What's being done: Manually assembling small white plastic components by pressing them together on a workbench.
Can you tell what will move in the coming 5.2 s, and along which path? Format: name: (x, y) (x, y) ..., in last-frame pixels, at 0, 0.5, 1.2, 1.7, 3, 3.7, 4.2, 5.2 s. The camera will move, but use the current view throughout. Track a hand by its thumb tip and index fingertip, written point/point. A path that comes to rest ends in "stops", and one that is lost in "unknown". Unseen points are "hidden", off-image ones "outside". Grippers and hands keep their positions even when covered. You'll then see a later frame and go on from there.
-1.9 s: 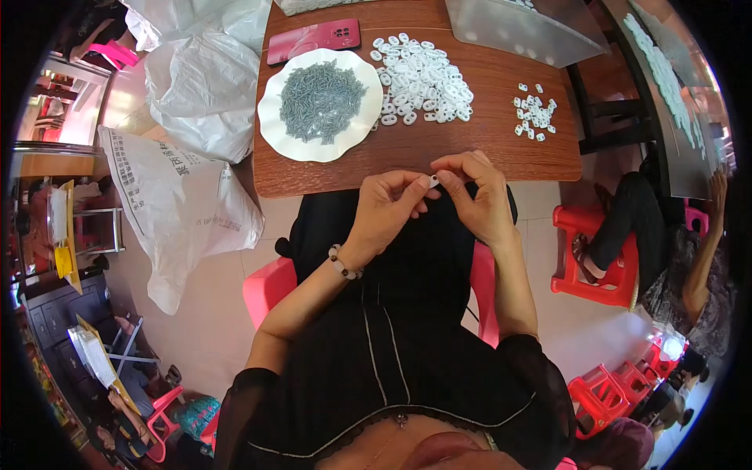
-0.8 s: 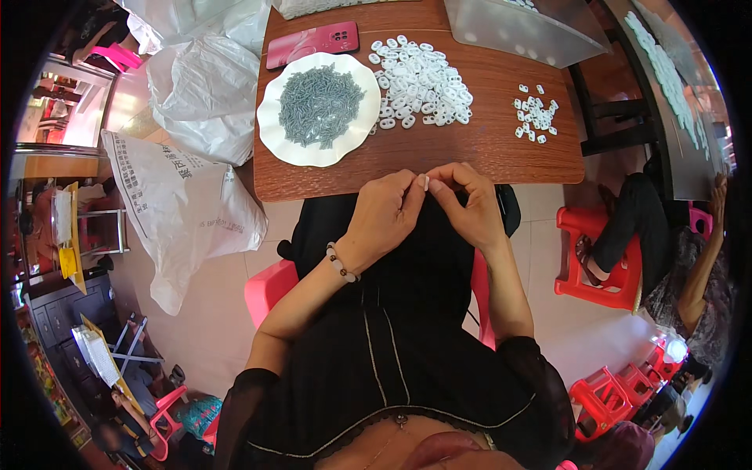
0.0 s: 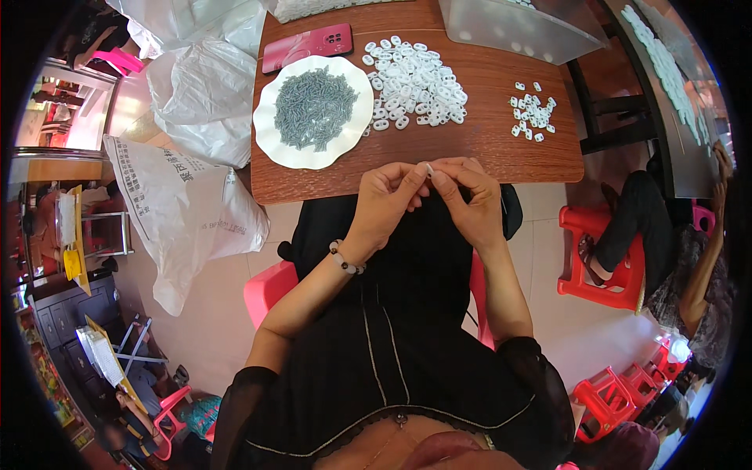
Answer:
small white plastic insert: (428, 169) (433, 182) (428, 175) (435, 176) (407, 160) (356, 127) (430, 147) (433, 155)
left hand: (423, 168)/(429, 178) (427, 177)/(430, 187) (426, 180)/(425, 185) (422, 176)/(421, 175) (308, 101)/(317, 107) (333, 118)/(343, 119) (407, 140)/(416, 142) (412, 152)/(421, 154)
right hand: (436, 175)/(432, 166) (442, 178)/(440, 179) (436, 179)/(436, 179) (440, 179)/(439, 179) (413, 156)/(412, 161) (361, 118)/(360, 122) (438, 147)/(435, 148) (441, 157)/(438, 160)

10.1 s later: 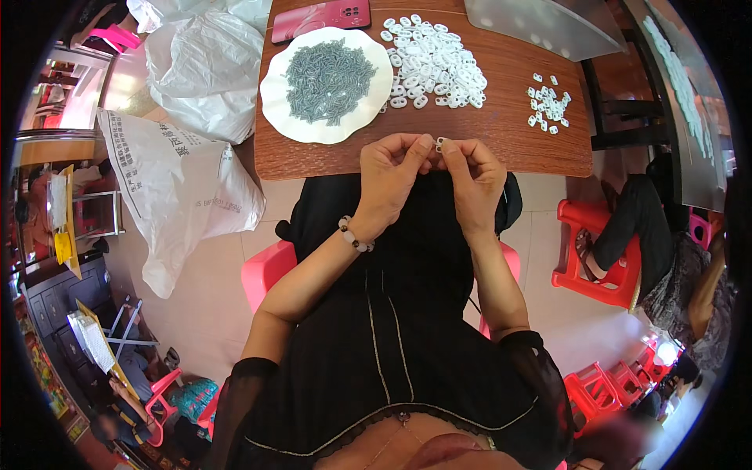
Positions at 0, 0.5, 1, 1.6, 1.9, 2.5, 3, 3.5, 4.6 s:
small white plastic insert: (441, 143) (438, 146) (440, 145) (452, 142) (451, 144) (448, 145) (459, 139) (480, 130) (459, 138)
small grey metal spring pin: hidden hidden hidden (441, 139) (443, 141) (442, 144) (448, 136) (473, 125) (450, 133)
white oval plastic shell: hidden hidden hidden hidden hidden hidden hidden (421, 100) (409, 172)
left hand: (428, 141)/(433, 142) (431, 141)/(435, 145) (432, 141)/(438, 144) (421, 134)/(434, 139) (431, 135)/(440, 143) (436, 138)/(442, 146) (431, 132)/(436, 133) (425, 113)/(419, 101) (408, 170)/(409, 160)
right hand: (449, 144)/(443, 149) (446, 146)/(442, 153) (448, 145)/(444, 152) (458, 143)/(453, 150) (458, 143)/(454, 152) (456, 144)/(451, 153) (466, 139)/(460, 148) (489, 131)/(479, 138) (467, 140)/(461, 148)

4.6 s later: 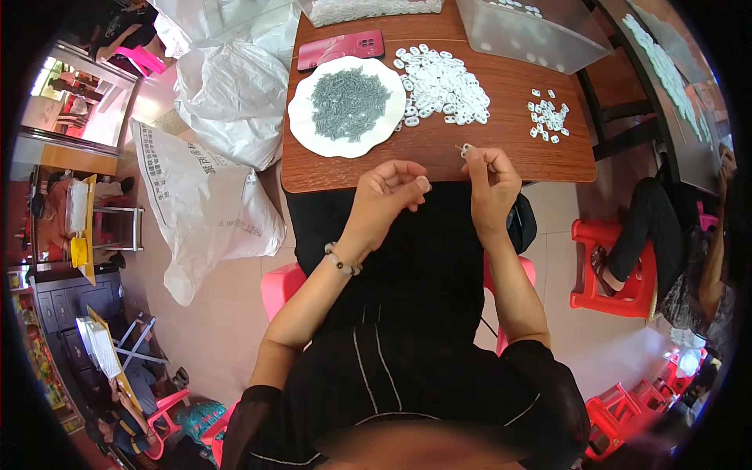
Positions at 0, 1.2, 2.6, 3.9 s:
small white plastic insert: (466, 150) (461, 157) (445, 144) (423, 132)
small grey metal spring pin: (458, 147) (454, 155) (437, 147) (413, 135)
white oval plastic shell: (423, 183) (428, 165) (421, 151) (398, 136)
left hand: (422, 180)/(423, 173) (420, 166)/(426, 162) (414, 150)/(424, 146) (387, 137)/(397, 132)
right hand: (474, 152)/(469, 161) (467, 157)/(464, 160) (454, 143)/(448, 141) (429, 131)/(428, 138)

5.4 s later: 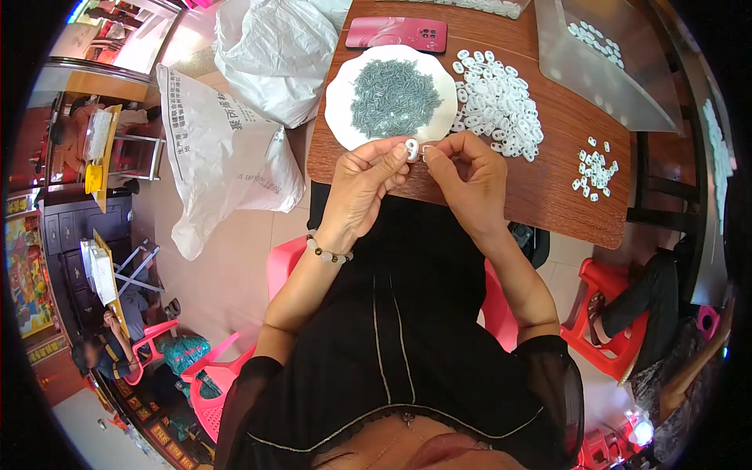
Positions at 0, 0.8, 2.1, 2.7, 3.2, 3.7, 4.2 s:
small white plastic insert: (425, 150) (424, 167) (430, 179) (430, 181) (434, 169) (439, 161) (495, 151)
white oval plastic shell: (411, 149) (417, 162) (428, 176) (429, 180) (434, 168) (439, 161) (495, 151)
left hand: (400, 149)/(411, 142) (401, 161)/(411, 155) (415, 170)/(425, 173) (417, 178)/(427, 175) (419, 165)/(428, 181) (425, 155)/(436, 169) (463, 143)/(479, 160)
right hand: (430, 152)/(435, 158) (425, 168)/(418, 140) (426, 189)/(409, 157) (424, 193)/(405, 167) (432, 181)/(413, 161) (444, 172)/(420, 144) (496, 165)/(476, 134)

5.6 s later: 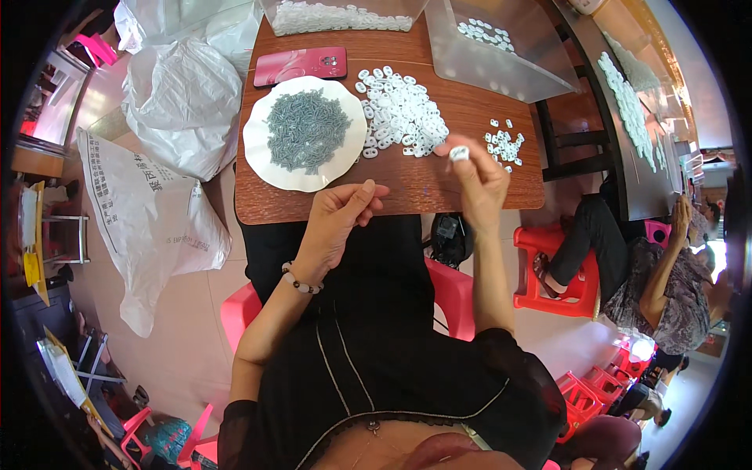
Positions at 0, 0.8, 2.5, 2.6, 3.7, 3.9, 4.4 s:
small white plastic insert: hidden hidden (403, 192) (403, 193) (415, 179) (423, 173) (419, 178)
left hand: (369, 184)/(384, 192) (366, 186)/(377, 199) (393, 181)/(404, 198) (393, 183)/(403, 198) (406, 184)/(405, 181) (391, 147)/(390, 132) (386, 143)/(386, 136)
right hand: (460, 156)/(450, 141) (495, 75)/(498, 73) (421, 192)/(414, 184) (420, 192)/(414, 184) (419, 183)/(419, 180) (425, 177)/(425, 174) (421, 183)/(423, 181)

